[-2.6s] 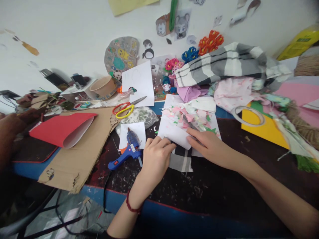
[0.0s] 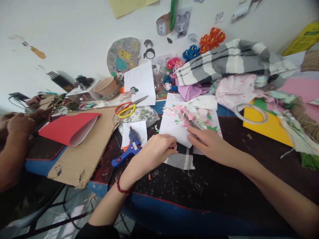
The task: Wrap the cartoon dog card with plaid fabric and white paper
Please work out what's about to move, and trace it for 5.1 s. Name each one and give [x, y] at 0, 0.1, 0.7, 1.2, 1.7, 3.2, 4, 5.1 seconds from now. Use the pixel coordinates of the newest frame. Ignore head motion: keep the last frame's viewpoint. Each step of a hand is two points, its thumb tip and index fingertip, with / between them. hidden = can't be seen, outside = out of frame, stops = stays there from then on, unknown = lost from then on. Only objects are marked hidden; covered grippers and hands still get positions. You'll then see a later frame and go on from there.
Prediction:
left hand: [176, 149]/[174, 151] [176, 150]/[174, 152] [175, 148]/[174, 152] [176, 149]/[176, 152] [178, 153]/[177, 145] stops

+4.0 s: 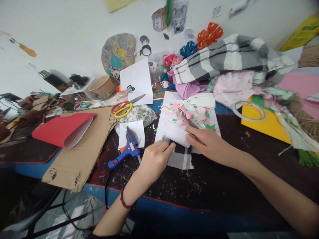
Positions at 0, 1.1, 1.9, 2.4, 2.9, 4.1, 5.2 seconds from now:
white paper card with cartoon dog: [178, 134] [179, 135] [179, 136] [179, 136] [178, 135] [176, 147] [173, 151]
small plaid fabric piece: [178, 156] [177, 156] [178, 156] [179, 156] [175, 154] [182, 159] [167, 161]
left hand: [172, 149]/[176, 146] [168, 150]/[174, 146] [171, 146]/[172, 148] [172, 150]/[174, 147] [155, 166]/[159, 161] [172, 160]/[179, 149] [160, 110]/[159, 110]
right hand: [185, 136]/[190, 141] [185, 136]/[192, 142] [185, 136]/[192, 142] [186, 137]/[193, 142] [185, 137]/[193, 144] [185, 137]/[184, 145] [177, 165]/[175, 156]

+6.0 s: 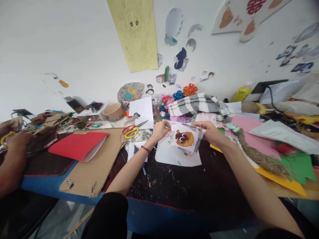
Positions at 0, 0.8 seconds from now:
white paper card with cartoon dog: [185, 139] [178, 134]
small plaid fabric piece: [190, 151] [188, 131]
left hand: [170, 128]/[170, 126] [166, 130]/[166, 133]
right hand: [190, 130]/[188, 131] [181, 136]/[181, 134]

